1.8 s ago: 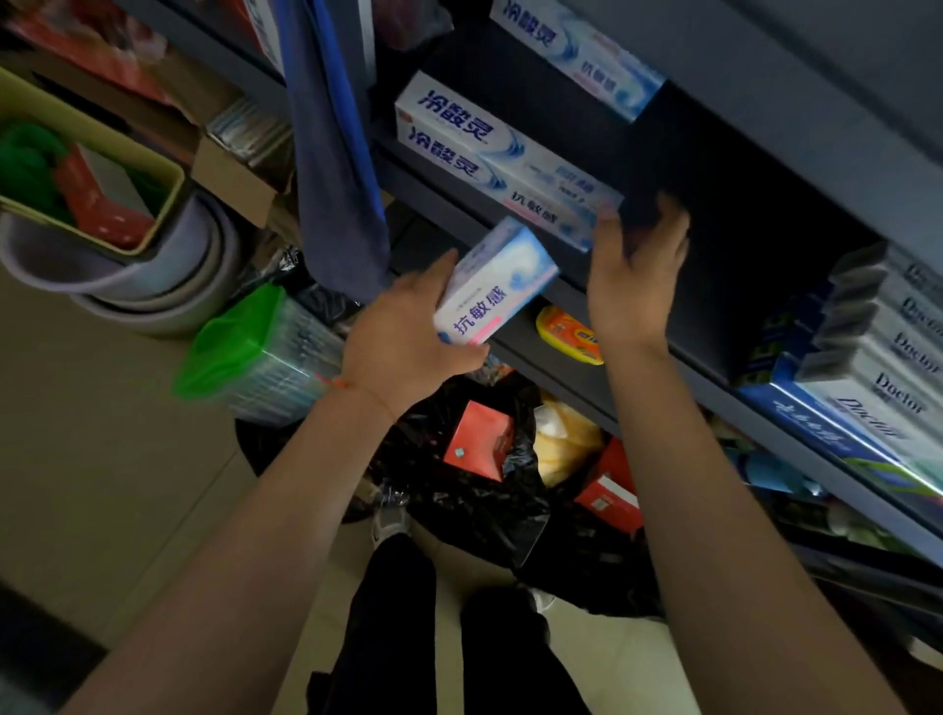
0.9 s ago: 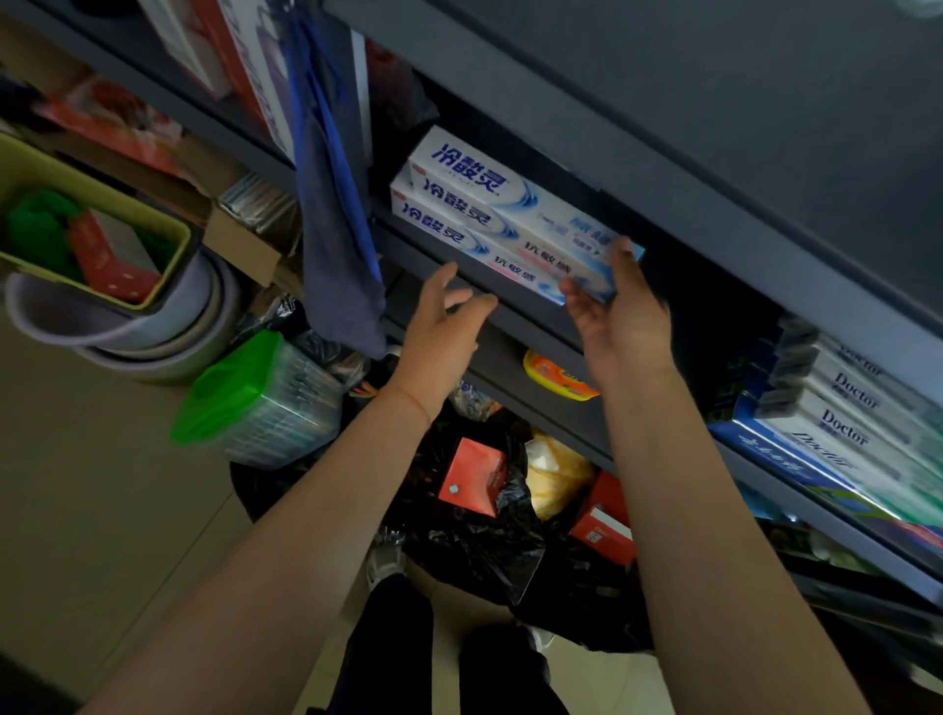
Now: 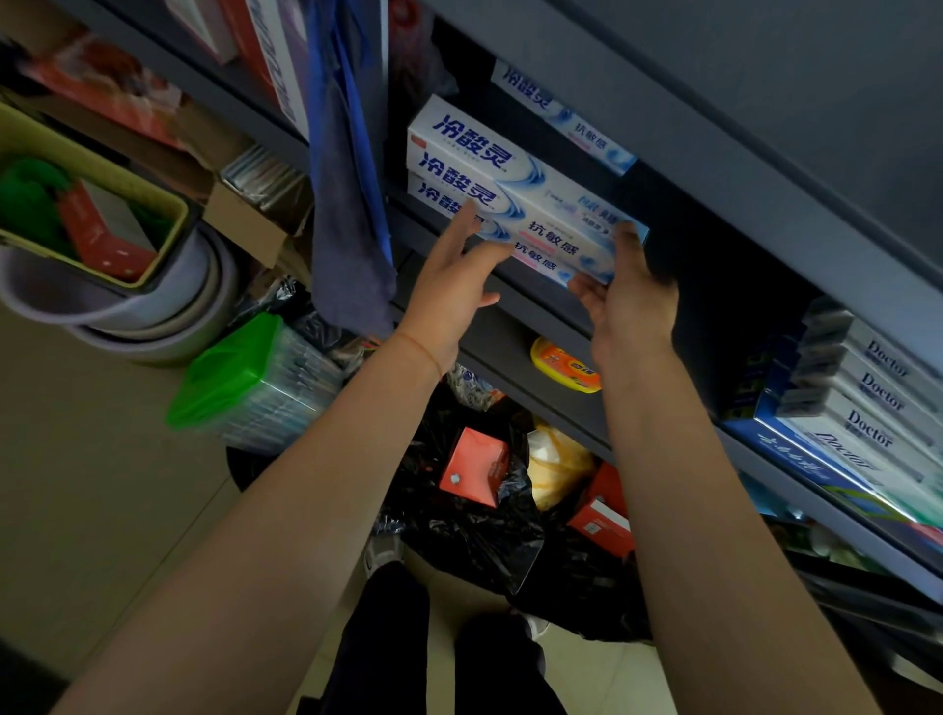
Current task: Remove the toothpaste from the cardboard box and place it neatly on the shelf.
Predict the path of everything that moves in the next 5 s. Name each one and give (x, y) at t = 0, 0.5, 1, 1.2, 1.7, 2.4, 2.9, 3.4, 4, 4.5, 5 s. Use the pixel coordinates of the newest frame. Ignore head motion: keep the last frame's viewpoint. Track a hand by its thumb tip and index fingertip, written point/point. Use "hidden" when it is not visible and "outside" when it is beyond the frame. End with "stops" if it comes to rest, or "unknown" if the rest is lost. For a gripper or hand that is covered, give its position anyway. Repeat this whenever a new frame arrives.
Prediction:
white and blue toothpaste box: (508, 242) (512, 245) (505, 233) (509, 212) (508, 174) (520, 182) stops
white and blue toothpaste box: (526, 192) (524, 188) (523, 179) (528, 158) (534, 129) stops
left hand: (510, 244)/(482, 201) (512, 241)/(495, 204) (495, 238)/(480, 192) (497, 229)/(478, 181) (505, 205)/(491, 159) (763, 580)/(794, 594) outside outside outside outside unknown
right hand: (619, 224)/(617, 255) (604, 267)/(602, 258) (570, 308)/(580, 292) (569, 287)/(590, 268) (573, 257)/(601, 229) (844, 651)/(845, 622) outside outside outside outside unknown

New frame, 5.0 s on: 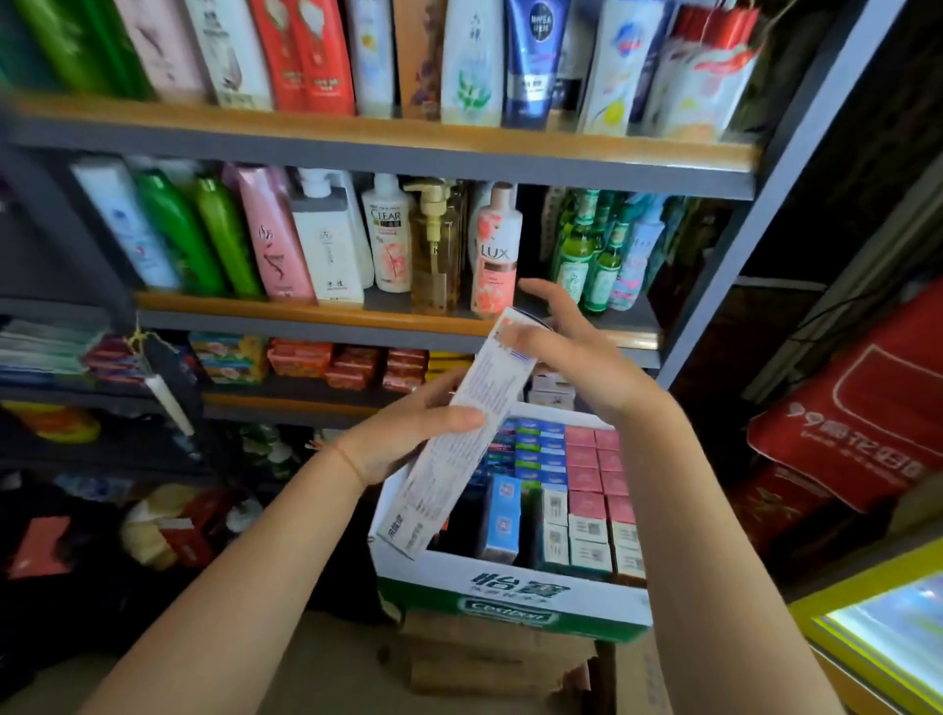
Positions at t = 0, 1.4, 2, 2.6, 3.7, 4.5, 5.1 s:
white and blue toothpaste box: (474, 427) outside outside outside outside stops
white and blue toothpaste box: (455, 433) outside outside outside outside outside outside
left hand: (485, 423)/(496, 378) outside outside outside outside outside outside
right hand: (499, 332)/(512, 283) outside outside outside outside outside outside

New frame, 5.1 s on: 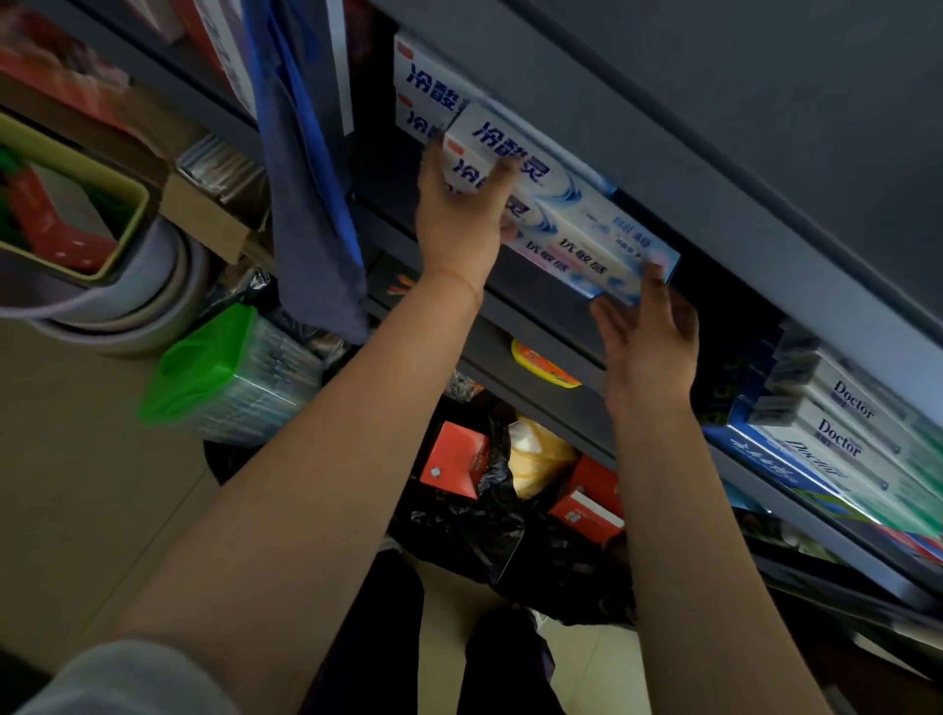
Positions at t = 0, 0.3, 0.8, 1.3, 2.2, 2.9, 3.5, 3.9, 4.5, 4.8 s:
white and blue toothpaste box: (545, 255) (513, 249) (460, 207) (473, 196) (498, 204) stops
white and blue toothpaste box: (560, 206) (552, 188) (484, 141) (493, 129) (518, 155) stops
left hand: (516, 162)/(471, 145) (489, 213)/(450, 159) (471, 248)/(452, 169) (483, 246)/(468, 166) outside outside outside outside outside outside
right hand: (648, 272)/(644, 278) (625, 273)/(635, 264) (556, 267)/(565, 228) (562, 276)/(582, 246) outside outside outside outside outside outside

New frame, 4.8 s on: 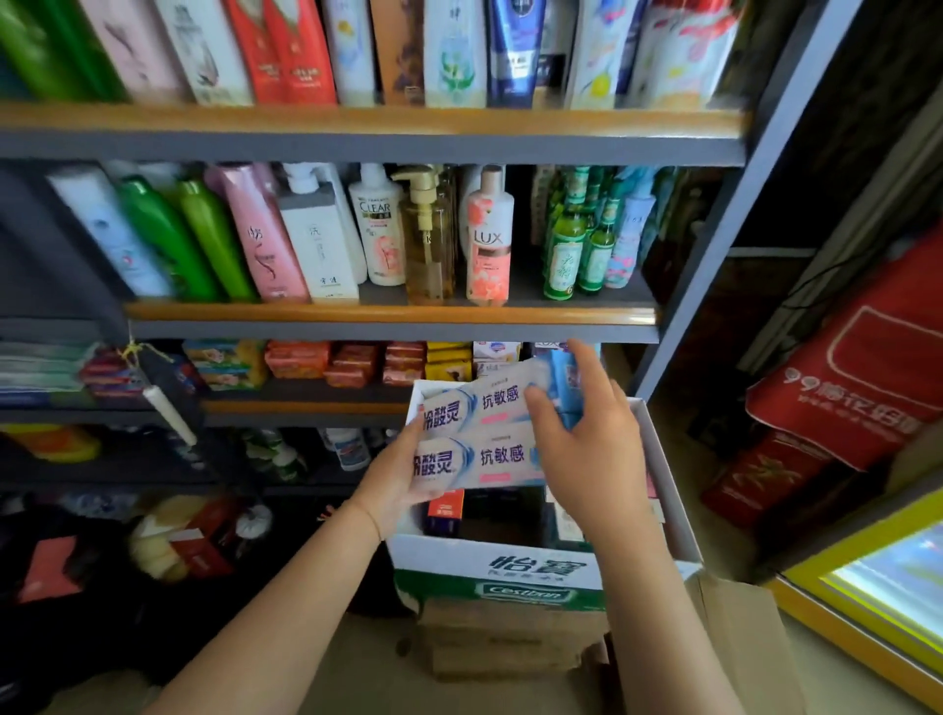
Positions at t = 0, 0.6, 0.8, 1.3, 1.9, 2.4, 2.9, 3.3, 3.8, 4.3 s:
pair of white and blue toothpaste boxes: (494, 427) outside outside outside outside outside outside outside outside outside
left hand: (427, 412)/(452, 429) outside outside outside outside outside outside outside outside outside
right hand: (534, 385)/(569, 334) (72, 481)/(115, 449) outside outside outside outside outside outside outside outside

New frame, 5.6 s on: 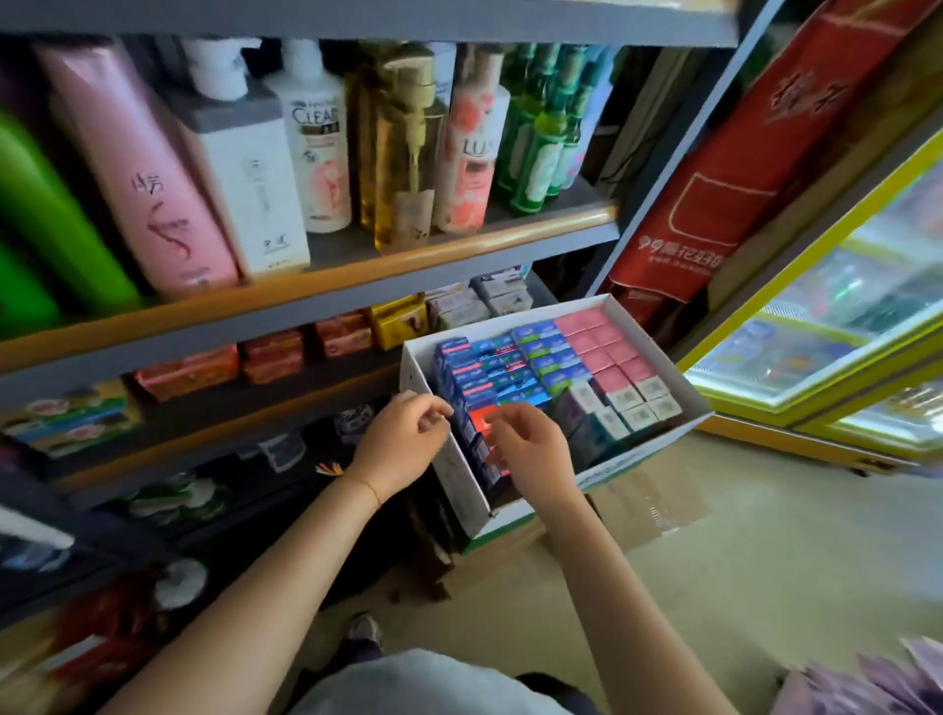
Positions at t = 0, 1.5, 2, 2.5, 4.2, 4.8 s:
purple toothpaste box: (584, 400) (584, 400) (569, 402) (615, 388) outside outside
teal toothpaste box: (603, 431) (603, 431) (579, 436) (607, 428) outside outside
left hand: (443, 424)/(453, 418) (613, 427)/(586, 389) (579, 406)/(552, 404) (601, 395)/(583, 400) outside outside
right hand: (501, 425)/(490, 430) (633, 430)/(610, 387) (635, 430)/(613, 389) (633, 415)/(616, 368) outside outside

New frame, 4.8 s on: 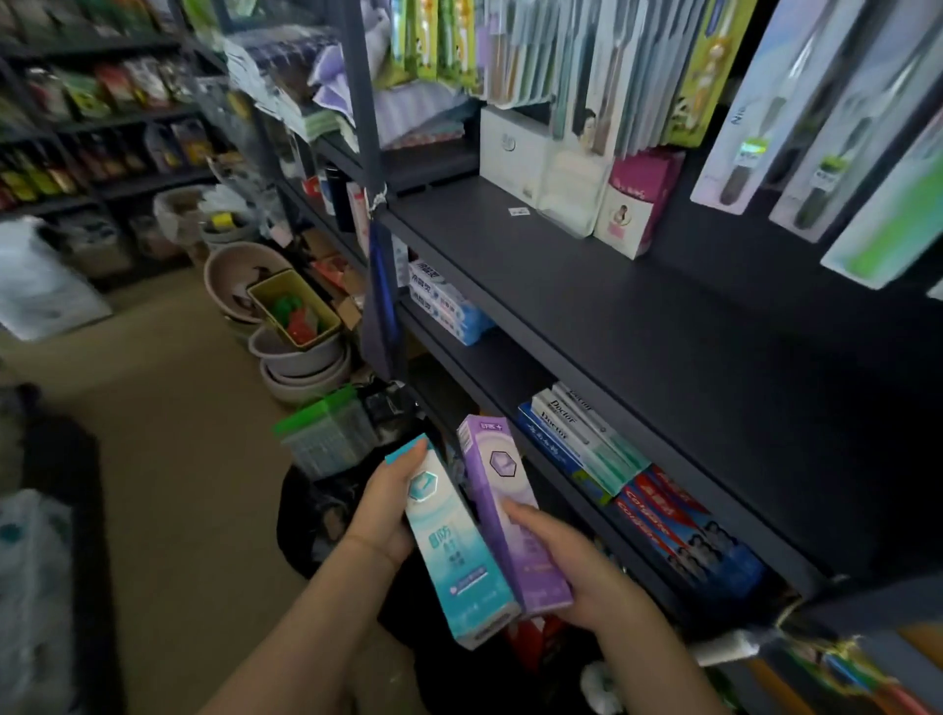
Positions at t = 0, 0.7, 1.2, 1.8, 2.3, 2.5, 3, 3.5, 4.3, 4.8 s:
purple toothpaste box: (513, 512) (463, 375) (486, 366) (497, 365) (515, 360) (512, 357) (519, 344) stops
teal toothpaste box: (451, 543) (405, 402) (402, 403) (391, 402) (394, 400) (397, 403) (415, 377) (471, 341) (479, 336) (482, 335)
left hand: (439, 447)/(444, 465) (414, 361)/(425, 380) (414, 371)/(432, 391) (404, 373)/(423, 392) (408, 377)/(426, 393) (411, 379)/(430, 397) (422, 361)/(427, 366) (444, 365)/(447, 364) (470, 371)/(476, 342) (467, 393)/(480, 358)
right hand: (497, 512)/(477, 519) (450, 380)/(471, 370) (484, 377)/(499, 355) (487, 369)/(506, 356) (506, 363)/(523, 346) (491, 371)/(510, 345) (432, 367)/(443, 384) (489, 368)/(505, 353) (513, 378)/(521, 346) (509, 369)/(520, 340)

